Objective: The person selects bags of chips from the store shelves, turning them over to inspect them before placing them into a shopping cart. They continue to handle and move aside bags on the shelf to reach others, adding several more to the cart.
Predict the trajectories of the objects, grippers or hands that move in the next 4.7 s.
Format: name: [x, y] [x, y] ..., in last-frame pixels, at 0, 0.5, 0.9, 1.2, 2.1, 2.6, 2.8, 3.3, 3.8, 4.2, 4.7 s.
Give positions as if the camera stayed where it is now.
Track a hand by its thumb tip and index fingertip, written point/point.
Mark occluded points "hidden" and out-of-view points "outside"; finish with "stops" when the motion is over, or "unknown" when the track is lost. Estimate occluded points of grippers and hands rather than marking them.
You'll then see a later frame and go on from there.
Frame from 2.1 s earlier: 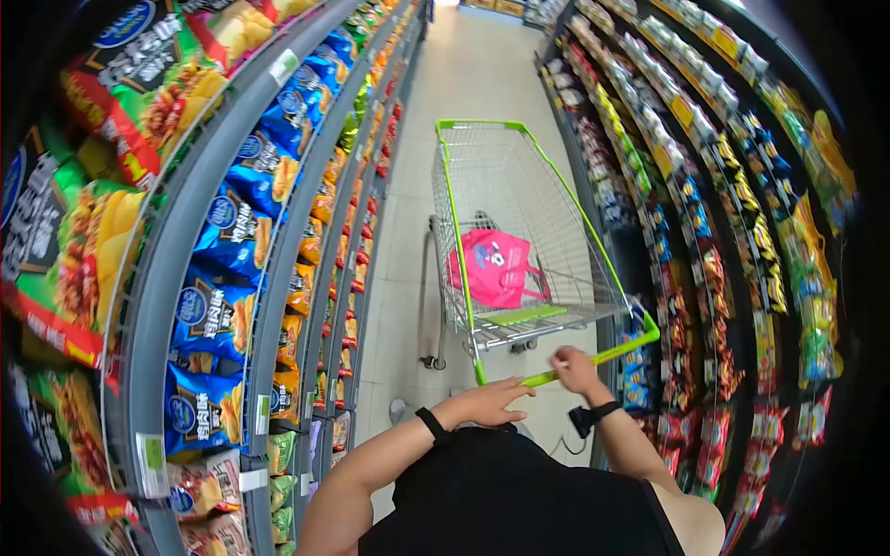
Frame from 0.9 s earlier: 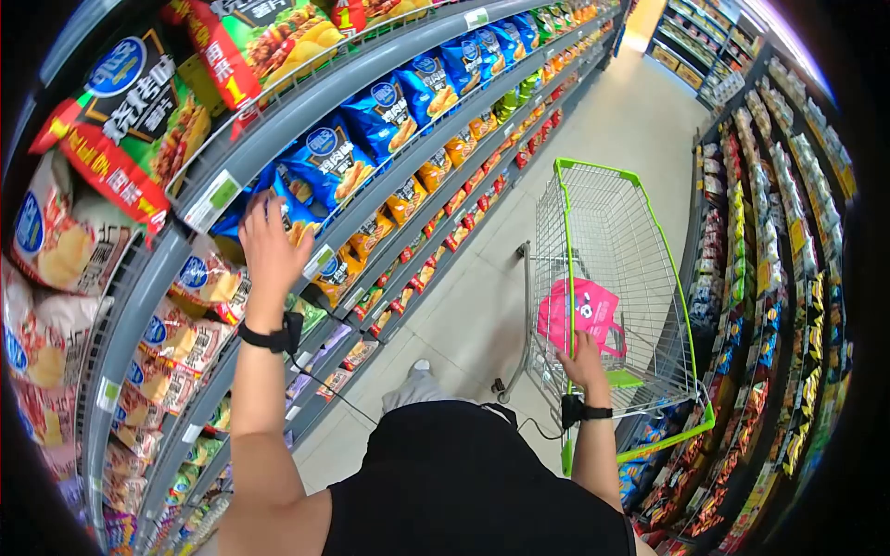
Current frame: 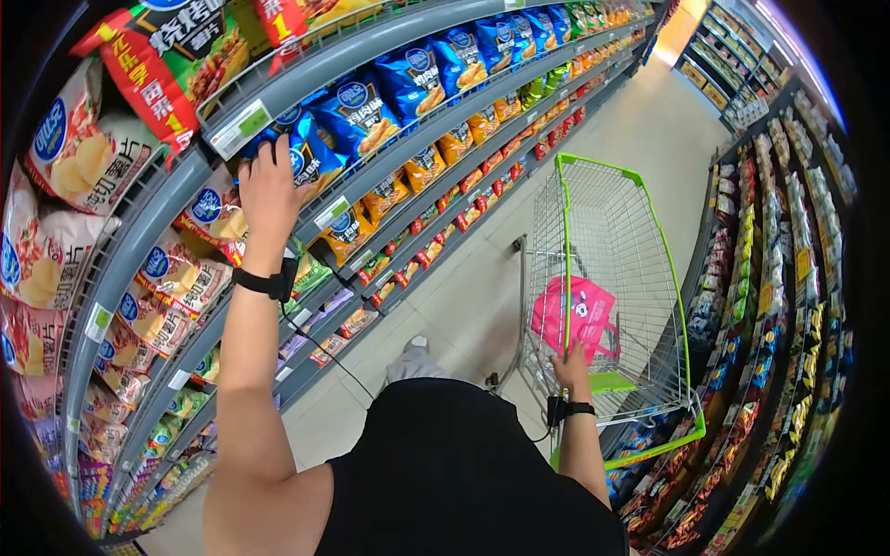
shopping cart with green trim: [609, 299] [605, 288] [599, 290] [593, 298] [545, 270] [545, 270] [545, 270] [545, 270] [592, 343] [577, 296] [558, 288]
blue chip bag: [303, 160] [392, 216] [496, 291] [497, 297] [521, 284] [486, 271] [503, 293] [527, 372] [518, 359] [537, 334] [537, 334]
left hand: [303, 187]/[284, 139] [386, 256]/[341, 195] [479, 315]/[459, 247] [470, 301]/[474, 236] [470, 267]/[482, 266] [486, 276]/[496, 252] [497, 276]/[512, 289] [495, 331]/[494, 321] [480, 336]/[484, 329] [490, 328]/[492, 321] [413, 171]/[390, 150]
right hand: [554, 357]/[574, 340] [558, 362]/[563, 348] [544, 381]/[551, 362] [537, 393]/[546, 375] [522, 306]/[574, 272] [500, 293]/[529, 273] [523, 325]/[506, 318] [532, 375]/[530, 379] [509, 370]/[516, 380] [523, 368]/[518, 369] [493, 326]/[497, 326]

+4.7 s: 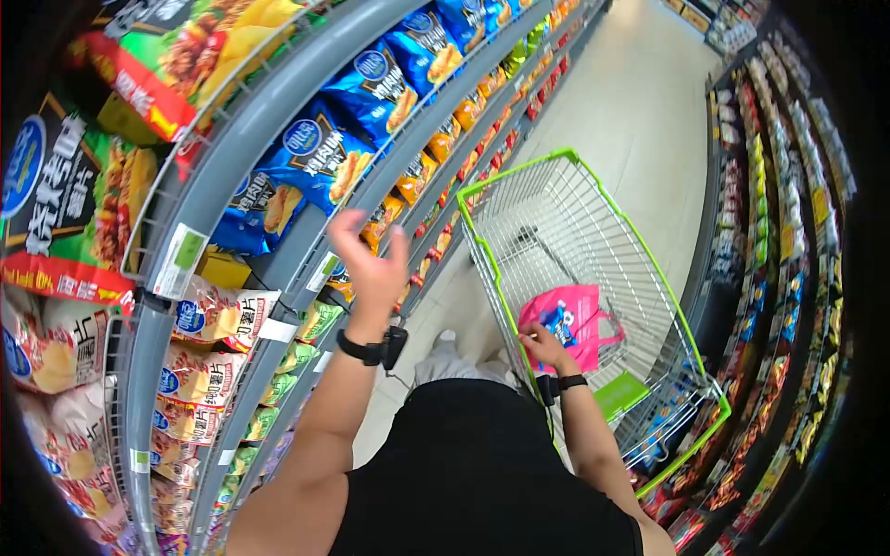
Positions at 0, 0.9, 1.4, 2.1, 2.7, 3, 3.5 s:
shopping cart with green trim: [584, 299] [596, 300] [597, 299] [615, 318] stops
blue chip bag: [320, 156] [314, 156] [294, 184] [542, 297] [578, 289] [574, 291] [573, 307]
left hand: [398, 228]/[363, 212] [325, 185]/[281, 182] [311, 216]/[271, 214] [511, 314]/[505, 277] [573, 350]/[566, 280] [567, 327]/[564, 280] [554, 296]/[552, 287]
right hand: [519, 338]/[523, 334] [525, 354]/[528, 341] [526, 352]/[531, 339] [580, 325]/[541, 290] [594, 338]/[605, 299] [600, 334]/[613, 307] [591, 345]/[587, 320]

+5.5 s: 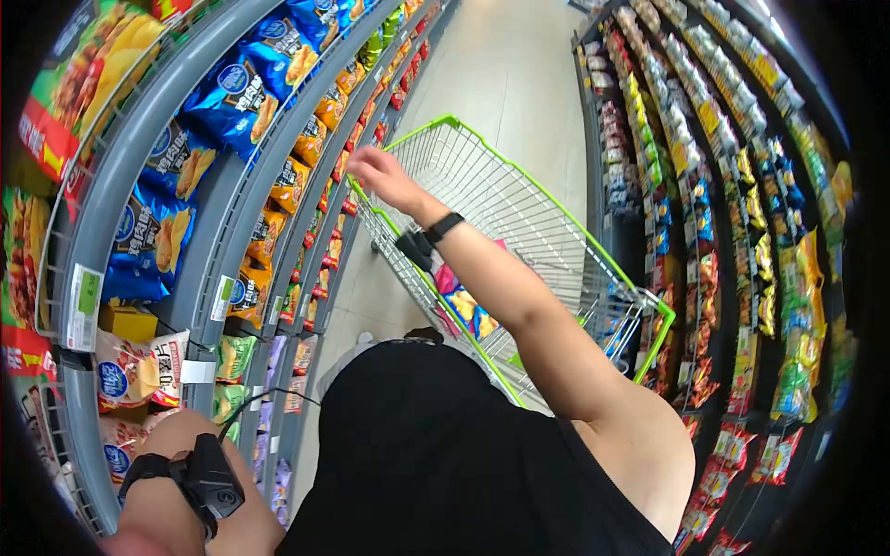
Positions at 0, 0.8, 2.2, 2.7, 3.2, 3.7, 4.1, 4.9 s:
shopping cart with green trim: [515, 250] [515, 250] [515, 250] [515, 250] [515, 250] [515, 250] [515, 250] [530, 219]
blue chip bag: [234, 100] [238, 106] [538, 273] [562, 287] [554, 266] [498, 237] [463, 224] [512, 229]

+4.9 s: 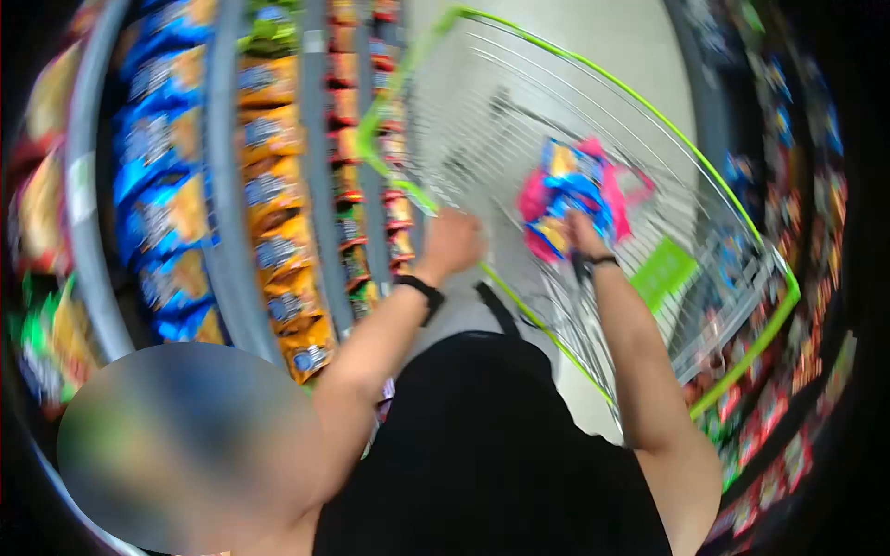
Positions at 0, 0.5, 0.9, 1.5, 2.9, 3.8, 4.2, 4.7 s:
shopping cart with green trim: [577, 202] [567, 230] stops
blue chip bag: [164, 220] [164, 220] [172, 225] [169, 259] [335, 229] [330, 253] [320, 237] [318, 235]
left hand: [482, 242]/[476, 232] [429, 285]/[429, 266] [359, 325]/[355, 312] [362, 328]/[358, 314] [328, 284]/[314, 233] [292, 280]/[295, 243] [299, 289]/[301, 245] [297, 281]/[308, 244]
right hand: [568, 206]/[563, 214] [369, 176]/[367, 171] [187, 268]/[151, 209] [187, 297]/[150, 257] [330, 259]/[352, 202] [331, 270]/[340, 218] [319, 261]/[329, 211] [309, 265]/[324, 211]

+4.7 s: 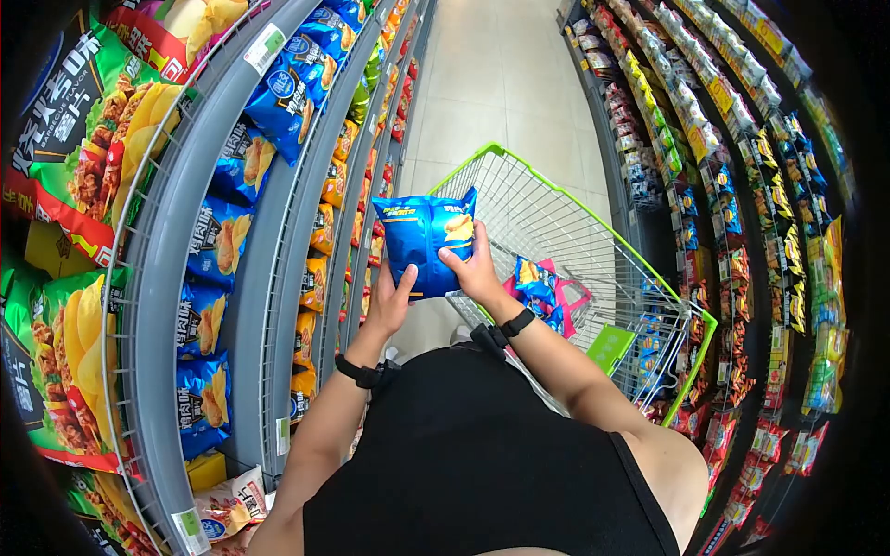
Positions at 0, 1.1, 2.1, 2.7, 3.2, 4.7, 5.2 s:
blue chip bag: [427, 243] [417, 227] [495, 258] [525, 262] [532, 314] hidden hidden
left hand: [414, 266]/[405, 252] [426, 263]/[404, 242] [493, 287]/[472, 254] [523, 293]/[505, 261] [495, 316]/[491, 303] [386, 341]/[379, 326] [343, 364]/[335, 350]
right hand: [440, 251]/[456, 220] [442, 241]/[448, 225] [518, 266]/[501, 255] [535, 273]/[520, 266] [540, 305]/[546, 319] [343, 158]/[344, 149] [208, 349]/[182, 324]

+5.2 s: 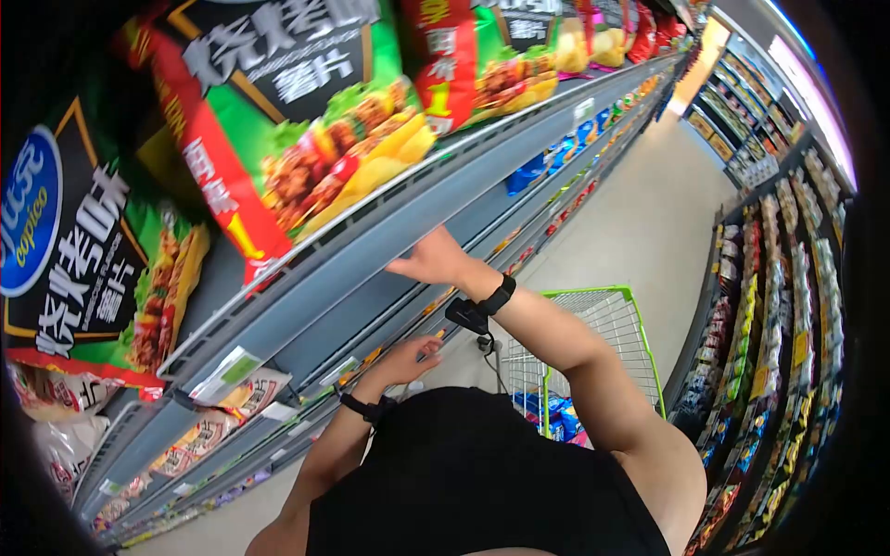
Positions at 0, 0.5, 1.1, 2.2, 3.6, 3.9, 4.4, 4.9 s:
blue chip bag: hidden hidden [399, 284] [562, 351] [566, 349] [570, 355] [587, 390] [545, 446]
left hand: [440, 361]/[439, 346] [414, 376]/[412, 360] [429, 360]/[429, 350] [544, 317]/[562, 342] [567, 339]/[561, 335] [569, 342]/[559, 335] [580, 377]/[576, 369] [572, 381]/[565, 379]
right hand: [386, 261]/[381, 225] [304, 313]/[298, 274] [418, 309]/[450, 255] [586, 379]/[590, 367] [586, 354]/[582, 342] [603, 365]/[588, 351] [604, 394]/[586, 379] [555, 452]/[543, 452]

